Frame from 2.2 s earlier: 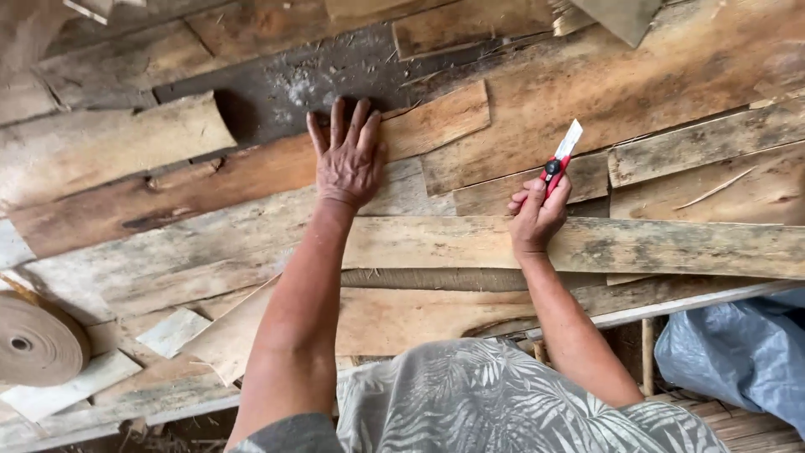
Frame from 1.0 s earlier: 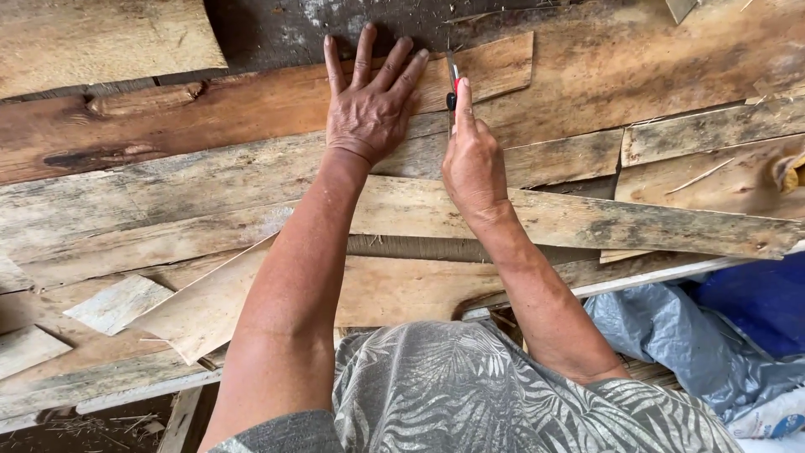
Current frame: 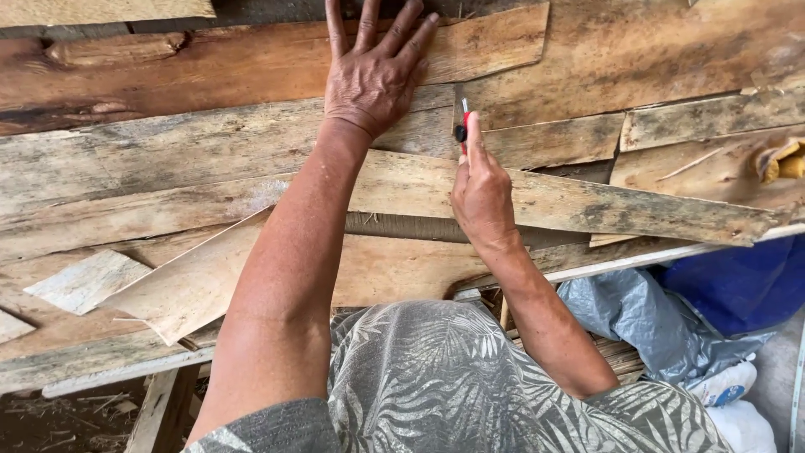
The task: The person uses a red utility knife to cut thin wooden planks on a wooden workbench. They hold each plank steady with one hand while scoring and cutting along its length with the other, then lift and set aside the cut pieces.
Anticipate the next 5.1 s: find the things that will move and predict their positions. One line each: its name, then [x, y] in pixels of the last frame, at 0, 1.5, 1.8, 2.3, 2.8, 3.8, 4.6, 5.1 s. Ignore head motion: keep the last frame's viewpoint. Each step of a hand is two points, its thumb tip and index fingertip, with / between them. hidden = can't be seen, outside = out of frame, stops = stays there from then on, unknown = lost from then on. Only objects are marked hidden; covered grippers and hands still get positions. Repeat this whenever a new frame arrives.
red utility knife: [463, 126] [479, 116] [465, 60] [461, 68] [461, 119] outside [590, 51] [653, 84]
small orange-brown veneer offcut: [504, 40] [504, 40] [504, 40] [504, 40] [504, 40] [502, 41] [500, 63] [570, 48]
left hand: [428, 61]/[435, 17] [429, 62]/[436, 13] [427, 63]/[435, 14] [426, 61]/[432, 16] [428, 61]/[436, 17] [422, 67]/[443, 27] [434, 75]/[441, 27] [437, 76]/[439, 21]
right hand: [464, 162]/[477, 118] [480, 142]/[494, 102] [474, 94]/[483, 47] [466, 107]/[478, 57] [462, 153]/[477, 109] [535, 34]/[555, 22] [533, 71]/[555, 65] [591, 83]/[611, 83]

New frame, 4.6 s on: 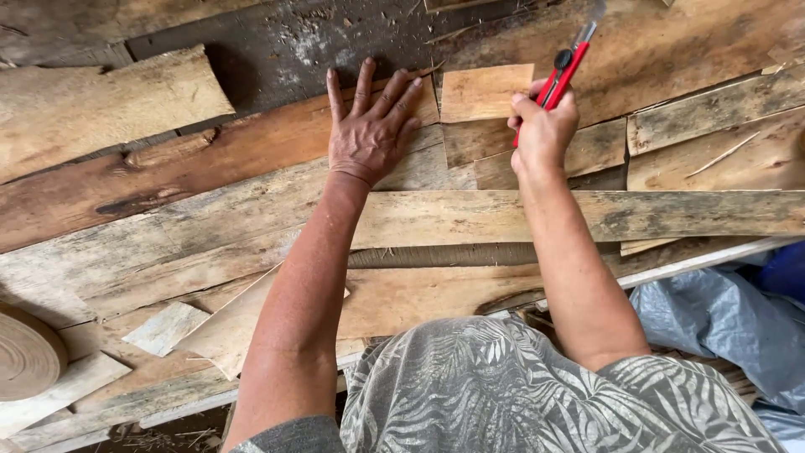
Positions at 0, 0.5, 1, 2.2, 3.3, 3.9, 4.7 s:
red utility knife: [565, 68] [635, 87] [469, 98] [514, 134] [529, 115] [562, 213] [574, 224]
small orange-brown veneer offcut: [485, 93] [548, 68] [168, 179] stops
long pale veneer strip with dark stains: [585, 215] [585, 215] [585, 215] [585, 215] [585, 215] [585, 215] [602, 207]
left hand: [419, 118]/[420, 77] [423, 118]/[418, 72] [419, 120]/[413, 74] [419, 116]/[413, 70] [419, 124]/[401, 81] [401, 247]/[379, 211] [404, 249]/[384, 211]
right hand: [515, 95]/[534, 87] [572, 96]/[592, 93] [471, 124]/[480, 82] [507, 162]/[519, 123] [515, 143]/[517, 131] [552, 233]/[557, 229] [549, 243]/[557, 236]

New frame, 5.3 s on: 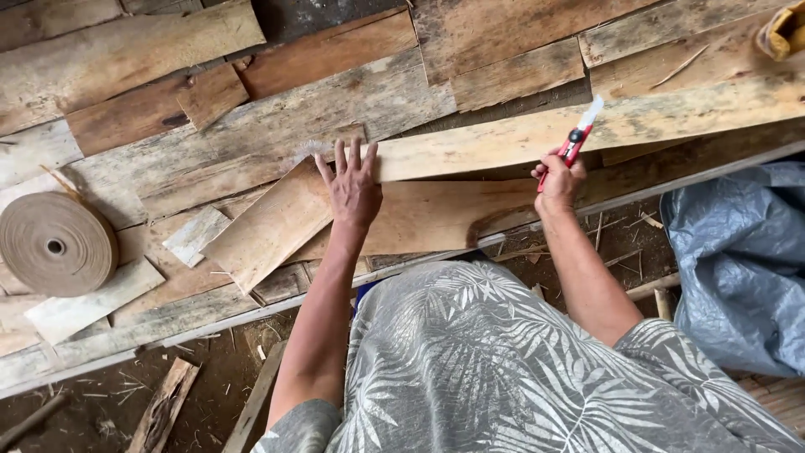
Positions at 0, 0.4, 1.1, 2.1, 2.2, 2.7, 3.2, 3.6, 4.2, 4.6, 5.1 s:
red utility knife: [574, 141] [578, 166] [563, 162] [545, 137] [547, 136] [563, 150] [509, 145] [360, 186] [440, 149] [459, 146] [479, 147]
small orange-brown veneer offcut: [211, 97] [211, 97] [211, 97] [211, 97] [211, 97] [211, 97] [211, 97] [211, 97] [211, 97] [218, 97] [159, 249]
long pale veneer strip with dark stains: [604, 125] [587, 147] [580, 149] [546, 168] [544, 167] [548, 163] [536, 160] stops
short wide tan veneer sheet: [270, 225] [270, 225] [270, 225] [270, 225] [270, 225] [291, 221] [290, 227] [297, 230] [359, 191] [376, 182] [396, 175]
left hand: [369, 180]/[374, 143] [371, 226]/[371, 189] [385, 229]/[374, 192] [277, 204]/[240, 190] [279, 212]/[240, 196] [276, 221]/[261, 213] [264, 225]/[262, 223] [280, 215]/[281, 212] [208, 132]/[189, 122] [200, 105]/[176, 112] [120, 245]/[127, 243]
right hand: [544, 154]/[554, 150] [549, 182]/[557, 177] [544, 183]/[549, 179] [527, 154]/[532, 154] [530, 156]/[535, 155] [542, 168]/[546, 166] [485, 168]/[492, 165] [355, 213]/[346, 197] [415, 167]/[425, 161] [433, 161]/[441, 155] [454, 160]/[462, 154]

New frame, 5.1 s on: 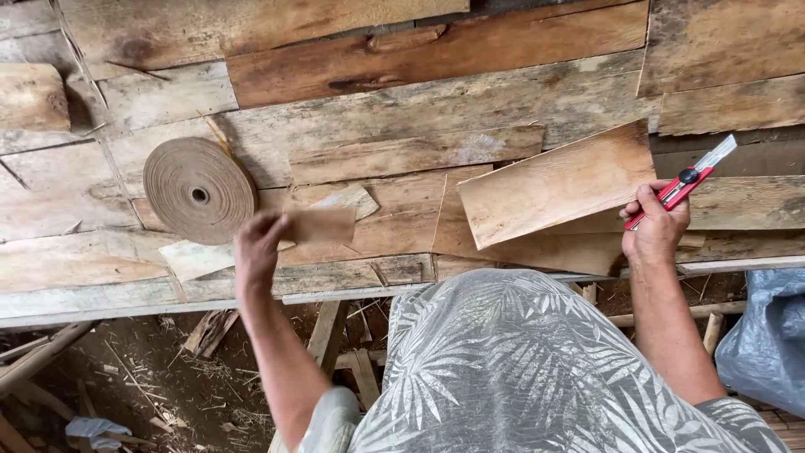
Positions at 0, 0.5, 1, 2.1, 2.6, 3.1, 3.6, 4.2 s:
red utility knife: [683, 184] [682, 173] [667, 113] [571, 52] [616, 50] [664, 166] [705, 184] [690, 190]
small orange-brown veneer offcut: [318, 226] [311, 261] stops
left hand: [288, 220]/[289, 215] [289, 152]/[265, 134] outside outside [363, 44]/outside [494, 200]/[488, 176] [498, 182]/[499, 178] [490, 195]/[492, 190]
right hand: [641, 188]/[655, 185] [644, 181]/[654, 178] [639, 122]/[646, 122] [576, 61]/[584, 58] [596, 76]/[604, 67] [643, 179]/[646, 173] [665, 192]/[672, 189] [653, 194]/[663, 187]

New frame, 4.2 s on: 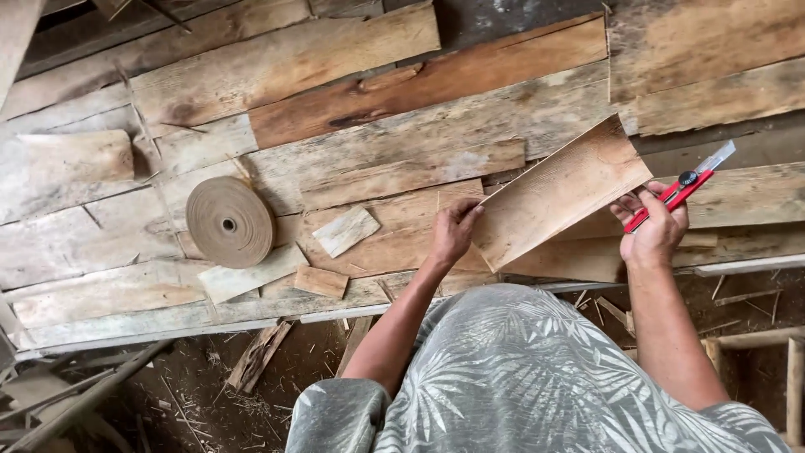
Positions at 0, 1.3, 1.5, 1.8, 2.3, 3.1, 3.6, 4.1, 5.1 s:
red utility knife: [680, 189] [528, 127] [513, 119] [491, 29] outside outside outside outside outside
short wide tan veneer sheet: [561, 194] [399, 115] [387, 107] [380, 65] [382, 38] [373, 37] [375, 38] [377, 38] [371, 35]
left hand: [483, 209]/[485, 204] [408, 156]/[407, 148] [381, 133]/[381, 134] [328, 98]/[304, 107] [290, 43]/[287, 17] [296, 54]/[292, 30] [304, 58]/[296, 35] [306, 58]/[294, 32] [299, 55]/[291, 29]
right hand: [644, 195]/[653, 188] [497, 146]/[507, 142] [481, 137]/[492, 132] [457, 67]/[472, 50] [458, 28]/[464, 5] [446, 24]/[451, 10] [452, 24]/[454, 8] [452, 23]/[454, 10] [443, 15]/[450, 10]

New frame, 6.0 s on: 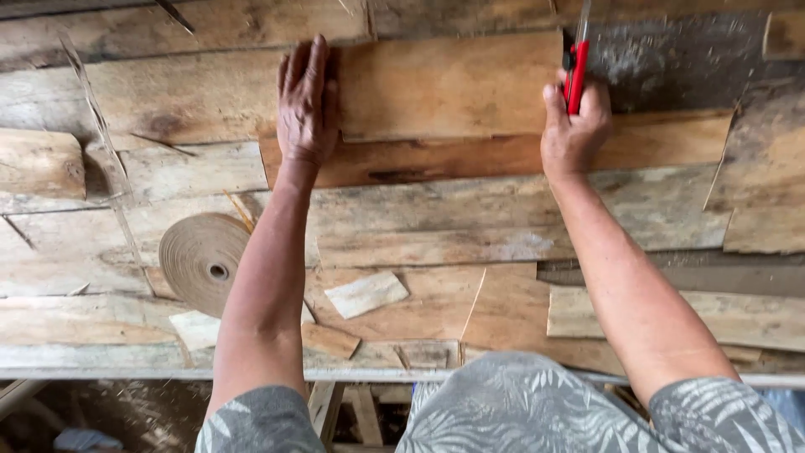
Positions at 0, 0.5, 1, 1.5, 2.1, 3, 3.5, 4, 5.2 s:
red utility knife: [577, 63] [664, 64] [715, 256] [683, 95] [626, 41] [669, 49] [651, 51] [640, 51] [589, 57]
short wide tan veneer sheet: [453, 86] [494, 85] [576, 191] [513, 104] [473, 79] [507, 81] [481, 75] [479, 73] [468, 69]
left hand: [326, 75]/[314, 34] [318, 77]/[317, 45] [318, 78]/[326, 51] [305, 81]/[309, 43] [329, 104]/[326, 47] [346, 84]/[336, 52] [367, 103]/[365, 54] [371, 104]/[365, 53] [369, 117]/[368, 61]
right hand: [554, 78]/[558, 75] [603, 89]/[635, 67] [660, 246]/[684, 244] [616, 117]/[642, 108] [574, 70]/[597, 56] [606, 76]/[632, 62] [596, 82]/[615, 70] [591, 79]/[606, 67] [578, 79]/[590, 75]

